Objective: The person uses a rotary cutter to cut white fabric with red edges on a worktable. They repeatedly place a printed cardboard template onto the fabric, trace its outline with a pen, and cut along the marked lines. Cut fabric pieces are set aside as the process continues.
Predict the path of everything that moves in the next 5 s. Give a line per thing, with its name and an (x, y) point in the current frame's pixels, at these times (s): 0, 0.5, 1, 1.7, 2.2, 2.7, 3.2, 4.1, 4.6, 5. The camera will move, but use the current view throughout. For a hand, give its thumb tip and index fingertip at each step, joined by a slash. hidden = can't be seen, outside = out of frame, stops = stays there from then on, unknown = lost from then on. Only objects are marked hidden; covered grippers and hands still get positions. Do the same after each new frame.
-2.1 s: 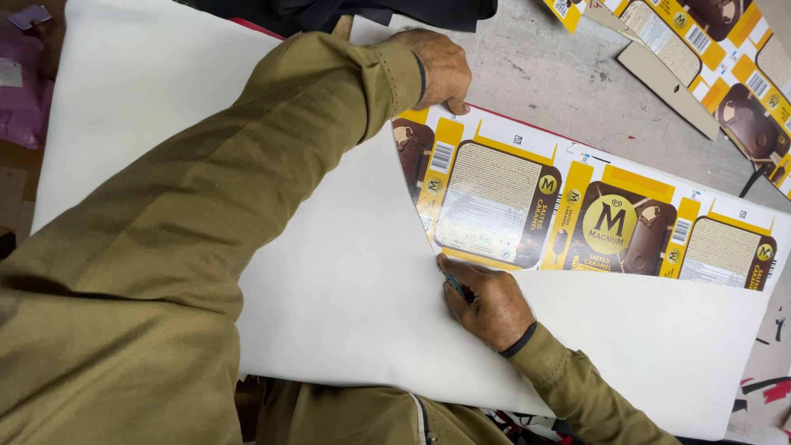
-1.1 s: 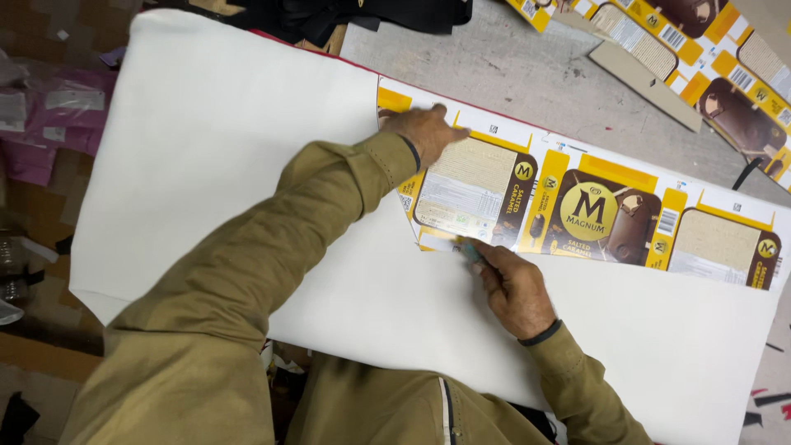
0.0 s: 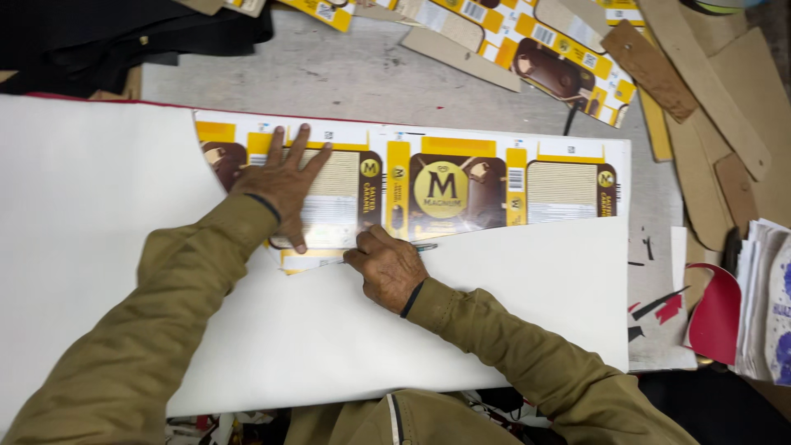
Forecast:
teal-handled cutting blade: (395, 252) (602, 215) (762, 232) (701, 217) (662, 207) (682, 216) (706, 176) (623, 196) (585, 155) (239, 120)
left hand: (298, 258)/(327, 146) (287, 257)/(309, 154) (289, 258)/(309, 149) (555, 219)/(597, 149) (555, 220)/(596, 146) (556, 218)/(598, 143) (552, 215)/(598, 142) (273, 181)/(227, 152) (279, 184)/(236, 151) (285, 188)/(213, 128)
right hand: (373, 268)/(353, 258) (538, 231)/(519, 222) (661, 225)/(654, 211) (610, 149)/(618, 138) (608, 218)/(611, 207) (629, 224)/(620, 214) (656, 187)/(659, 178) (585, 175)/(604, 166) (558, 159)/(562, 152) (254, 116)/(236, 101)

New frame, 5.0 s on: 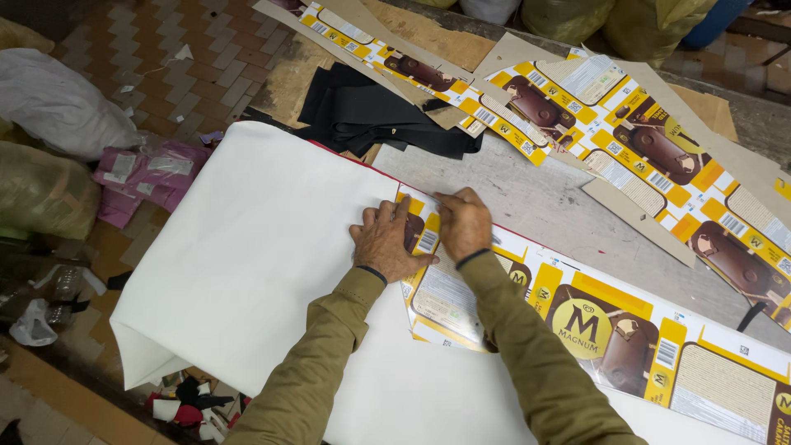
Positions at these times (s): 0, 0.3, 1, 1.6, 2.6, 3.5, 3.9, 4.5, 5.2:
teal-handled cutting blade: (445, 213) (469, 220) (520, 236) (600, 275) (762, 335) outside stops
Magnum cardboard template with large M logo: (562, 319) (562, 319) (562, 319) (562, 319) (562, 319) (560, 319) (571, 321) outside outside
tapered white fabric panel with red edges: hidden hidden hidden hidden hidden hidden hidden (477, 271) (523, 296)
left hand: (435, 268)/(403, 202) (439, 268)/(403, 200) (435, 267)/(402, 202) (434, 269)/(399, 202) (424, 266)/(395, 203) (432, 257)/(411, 200) (439, 255)/(413, 199) (436, 246)/(410, 194) (426, 234)/(420, 179)
right hand: (439, 205)/(433, 191) (413, 188)/(410, 179) (468, 222)/(461, 216) (537, 254)/(531, 244) (757, 338)/(747, 327) (746, 399)/outside outside outside outside

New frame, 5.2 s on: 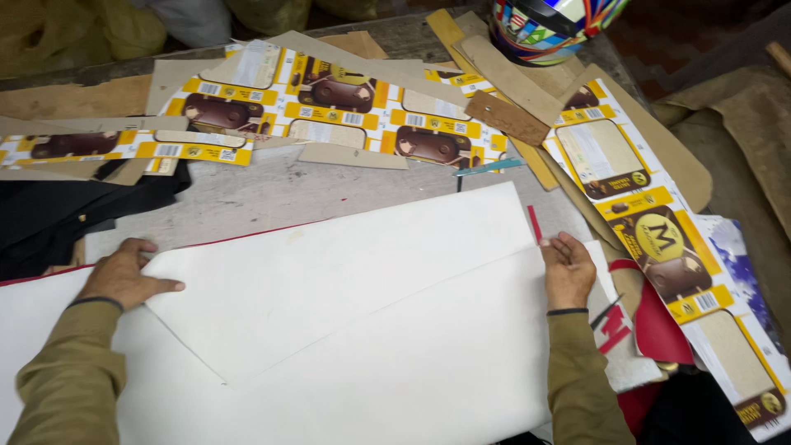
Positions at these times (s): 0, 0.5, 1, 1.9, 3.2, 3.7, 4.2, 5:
teal-handled cutting blade: (489, 167) (489, 167) (489, 167) hidden (248, 378) (257, 386) (295, 351) (456, 321)
tapered white fabric panel with red edges: (328, 272) (380, 255) (352, 251) (359, 246) (369, 240) (369, 247) (371, 248) (378, 244)
left hand: (193, 288)/(158, 242) (177, 301)/(181, 298) (178, 293)/(176, 291) (192, 285)/(192, 280) (211, 273)/(210, 267) (211, 272)/(210, 262) (211, 273)/(210, 261) (225, 281)/(205, 260)
right hand: (547, 241)/(564, 233) (506, 208)/(515, 207) (477, 194)/(488, 186) (434, 181)/(429, 162) (244, 377)/(247, 364) (265, 391)/(254, 380) (269, 368)/(260, 367) (437, 319)/(455, 286)

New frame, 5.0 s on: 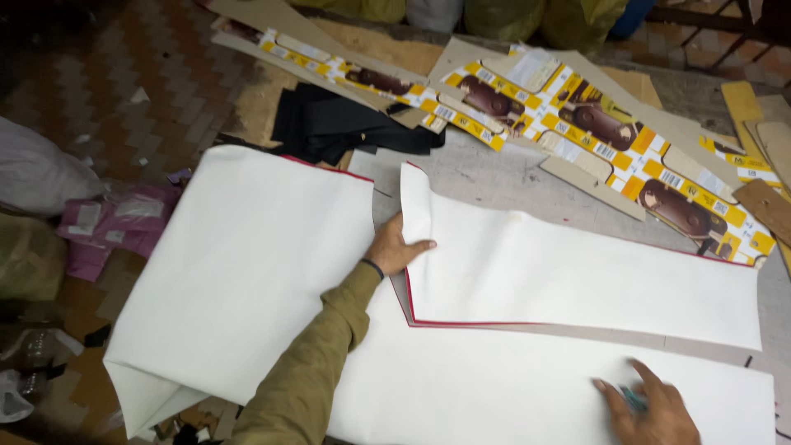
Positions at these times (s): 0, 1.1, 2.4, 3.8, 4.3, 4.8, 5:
teal-handled cutting blade: (633, 398) hidden (636, 429) (783, 440) (789, 434) outside outside
large white fabric sheet with red edges: (395, 377) (395, 377) (386, 374) (437, 381) (417, 373) (429, 347) (437, 338)
tapered white fabric panel with red edges: (569, 278) (509, 261) (345, 107) stops
left hand: (435, 239)/(425, 213) (460, 229)/(468, 217) (257, 206)/(217, 176) (288, 234)/(273, 198) (265, 233)/(250, 223) (249, 195)/(245, 183) (273, 161)/(273, 149)

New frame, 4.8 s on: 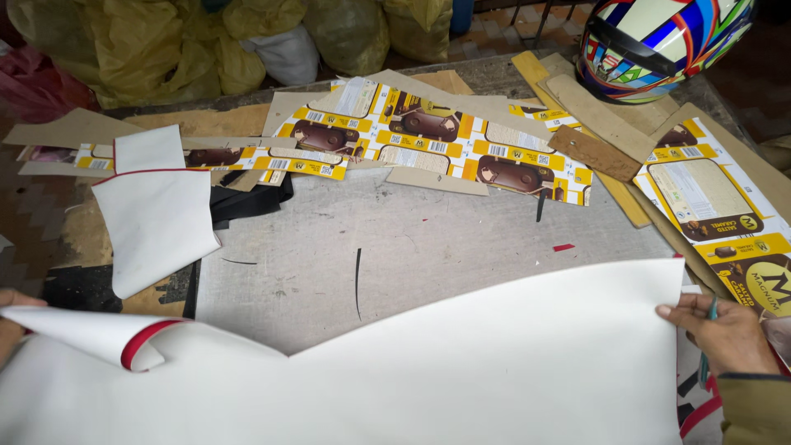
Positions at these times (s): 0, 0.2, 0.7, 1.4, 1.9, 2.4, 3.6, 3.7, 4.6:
teal-handled cutting blade: (708, 336) (685, 268) (648, 264) stops
Magnum cardboard template with three ice cream pictures: (423, 132) (423, 132) (423, 132) (423, 132) (419, 136) (473, 74) (432, 389) (426, 373) (419, 355)
large white fabric sheet with red edges: (328, 402) (329, 390) (324, 372) (292, 338) (292, 338) (292, 338) (292, 338) (292, 338) (327, 342)
left hand: (95, 324)/(87, 313) (112, 277)/(107, 265) (147, 273)/(153, 259) (392, 363)/(374, 322) (401, 373)/(378, 325) (400, 383)/(371, 336) (272, 368)/(235, 329) (278, 369)/(251, 324) (323, 332)/(325, 311)
right hand: (659, 312)/(673, 310) (641, 269)/(657, 268) (594, 273)/(629, 241) (445, 375)/(453, 328) (479, 186)/(494, 128) (564, 120)/(567, 96) (481, 366)/(477, 314) (470, 333)/(466, 291) (613, 263)/(625, 262)

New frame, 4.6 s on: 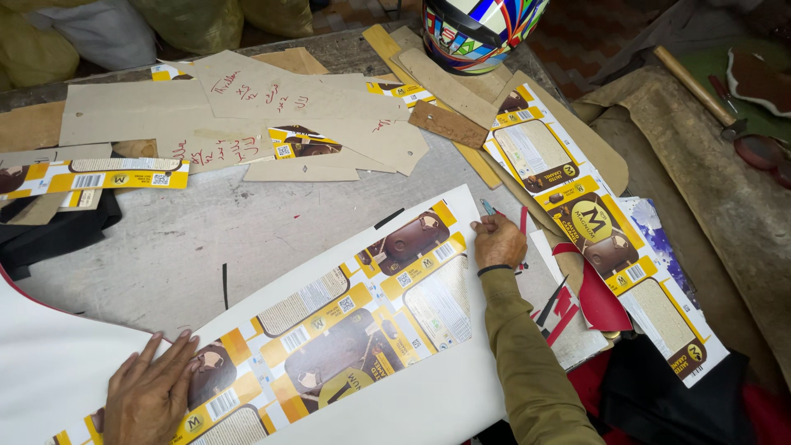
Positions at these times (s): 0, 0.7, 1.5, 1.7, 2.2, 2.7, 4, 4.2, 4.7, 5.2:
Magnum cardboard template with three ice cream pictures: (319, 352) (319, 353) (320, 356) (317, 357) (320, 343) (337, 328) (320, 334) stops
large white fabric sheet with red edges: (185, 383) (207, 403) (207, 422) outside stops
left hand: (198, 364)/(198, 339) (198, 369)/(197, 346) (199, 370)/(199, 345) (197, 373)/(199, 345) (203, 355)/(198, 341) (183, 371)/(168, 353) (163, 434)/(118, 399) (159, 430)/(115, 398) (165, 428)/(121, 397) (157, 437)/(121, 404)
right hand: (475, 222)/(484, 219) (478, 224)/(486, 227) (482, 226)/(490, 226) (455, 238)/(462, 222) (451, 241)/(461, 219) (466, 224)/(467, 218) (474, 223)/(468, 211) (480, 222)/(464, 214) (473, 229)/(465, 218) (475, 230)/(466, 217)

